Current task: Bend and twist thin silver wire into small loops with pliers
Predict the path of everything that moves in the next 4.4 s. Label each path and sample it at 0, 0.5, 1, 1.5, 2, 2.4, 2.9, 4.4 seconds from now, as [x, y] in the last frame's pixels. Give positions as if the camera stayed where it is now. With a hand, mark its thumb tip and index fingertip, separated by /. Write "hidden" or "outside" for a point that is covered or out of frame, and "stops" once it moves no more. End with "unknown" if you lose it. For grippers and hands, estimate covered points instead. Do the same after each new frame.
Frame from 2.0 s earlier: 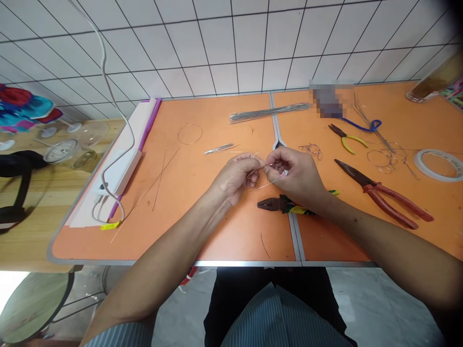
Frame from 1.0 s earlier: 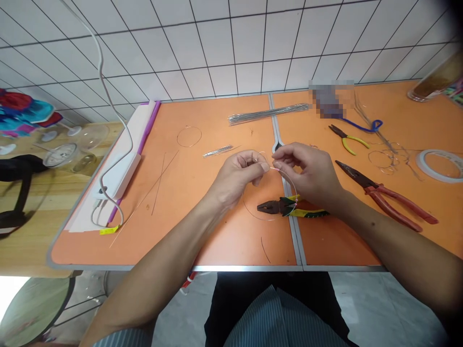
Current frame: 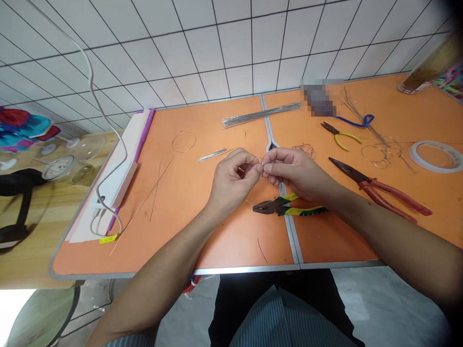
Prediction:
right hand: [262, 170]/[264, 169] [262, 169]/[263, 167] [260, 170]/[261, 167] [262, 170]/[260, 169] [256, 168]/[260, 167] [260, 166]/[260, 172] [261, 164]/[261, 166] [261, 160]/[270, 164]

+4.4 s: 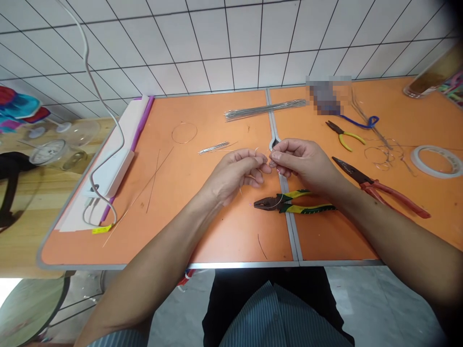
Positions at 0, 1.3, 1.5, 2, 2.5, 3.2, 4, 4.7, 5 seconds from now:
thin silver wire bent into loops: [265, 175] [264, 175] [261, 175] [261, 174] [259, 167] [258, 163] [254, 167] [256, 176] [257, 181]
small yellow-handled needle-nose pliers: [344, 135] [344, 135] [344, 135] [340, 135] [344, 138] [368, 127] [290, 149] [292, 163] [292, 163]
left hand: [268, 161]/[266, 163] [267, 163]/[260, 162] [265, 164]/[259, 163] [258, 157]/[256, 158] [257, 151]/[254, 151] [255, 147]/[251, 148] [253, 149]/[250, 150] [259, 156]/[254, 158] [261, 162]/[256, 162]
right hand: [267, 155]/[274, 160] [268, 154]/[272, 162] [269, 150]/[273, 157] [347, 134]/[359, 131] [347, 141]/[355, 140] [366, 124]/[355, 139] [290, 138]/[282, 157] [285, 167]/[281, 161] [285, 169]/[281, 161]

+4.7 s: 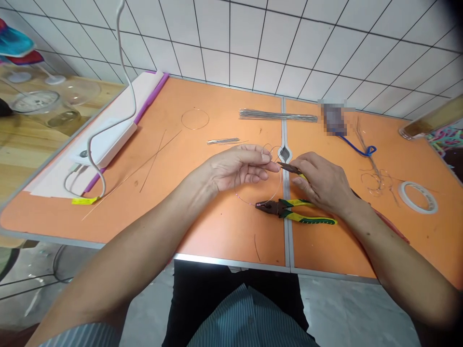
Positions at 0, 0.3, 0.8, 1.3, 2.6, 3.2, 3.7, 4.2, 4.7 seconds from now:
thin silver wire bent into loops: [265, 177] [265, 182] [265, 193] [261, 204] [261, 204] [266, 198] [268, 187] stops
small yellow-handled needle-nose pliers: [298, 173] [299, 173] [295, 183] [291, 190] [291, 192] [293, 187] [297, 177] stops
left hand: [272, 159]/[267, 160] [272, 165]/[270, 165] [275, 182]/[273, 179] [277, 193]/[272, 187] [276, 192]/[271, 185] [280, 185]/[272, 180] [279, 172]/[271, 169] [276, 170]/[268, 166] [278, 174]/[269, 170]
right hand: [292, 175]/[287, 169] [292, 177]/[287, 169] [289, 188]/[286, 174] [285, 191]/[283, 180] [282, 194]/[293, 189] [288, 188]/[297, 188] [291, 179]/[293, 174] [294, 177]/[299, 174] [292, 179]/[298, 177]

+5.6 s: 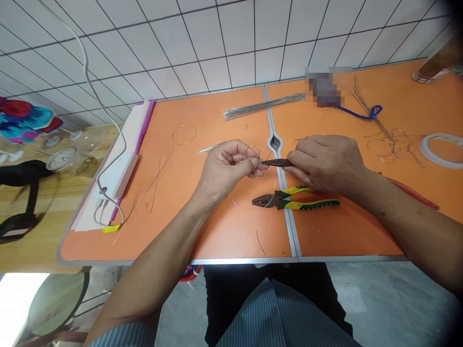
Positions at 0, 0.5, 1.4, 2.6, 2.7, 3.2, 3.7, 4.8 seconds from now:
thin silver wire bent into loops: [260, 178] [258, 177] [259, 169] [256, 167] [256, 167] [257, 169] [257, 169] [252, 166]
small yellow-handled needle-nose pliers: [285, 163] [283, 161] [283, 158] [280, 154] [280, 155] [281, 159] stops
left hand: [265, 160]/[253, 160] [266, 159]/[256, 163] [263, 151]/[251, 156] [259, 149]/[252, 158] [259, 149]/[252, 158] [263, 149]/[253, 158] [263, 148]/[253, 156] [257, 144]/[254, 151]
right hand: [283, 164]/[296, 163] [283, 163]/[293, 159] [283, 160]/[293, 160] [281, 158]/[292, 157] [280, 158]/[292, 158] [279, 162]/[293, 165] [277, 160]/[291, 166] [277, 164]/[292, 181]

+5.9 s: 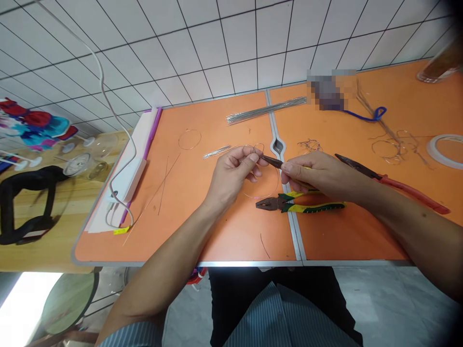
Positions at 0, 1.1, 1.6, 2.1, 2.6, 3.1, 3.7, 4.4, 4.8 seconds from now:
thin silver wire bent into loops: [260, 170] [260, 174] [257, 176] [255, 178] [255, 176] [258, 180] [261, 184] [257, 189] [257, 185]
small yellow-handled needle-nose pliers: [285, 167] [283, 171] [280, 173] [278, 176] [289, 165] [284, 172] stops
left hand: [266, 151]/[262, 158] [268, 156]/[263, 164] [266, 151]/[257, 163] [259, 154]/[254, 163] [263, 147]/[252, 159] [269, 154]/[258, 166] [270, 161]/[260, 171] [266, 161]/[258, 172] [270, 156]/[255, 168]
right hand: [279, 169]/[289, 187] [273, 172]/[287, 189] [273, 173]/[287, 189] [274, 178]/[288, 188] [282, 167]/[300, 178] [277, 173]/[294, 185] [275, 176]/[293, 188] [274, 177]/[297, 188] [276, 175]/[296, 185]

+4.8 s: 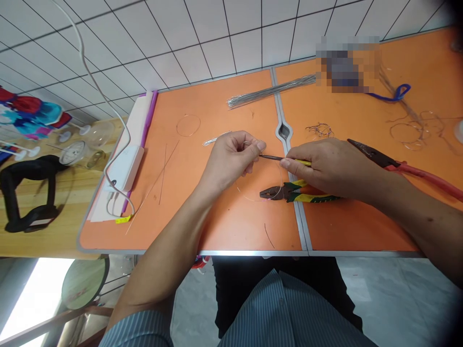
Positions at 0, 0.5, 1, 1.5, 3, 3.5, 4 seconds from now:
thin silver wire bent into loops: [262, 173] [262, 170] [263, 173] [262, 174] [259, 171] [259, 170] [261, 158]
left hand: [277, 140]/[259, 155] [278, 142]/[260, 155] [275, 144]/[258, 157] [270, 146]/[257, 159] [267, 142]/[255, 156] [272, 145]/[255, 155] [268, 136]/[255, 143]
right hand: [283, 162]/[304, 173] [285, 157]/[294, 162] [283, 159]/[294, 164] [283, 163]/[295, 167] [285, 156]/[294, 159] [285, 158]/[292, 161] [282, 154]/[289, 180]

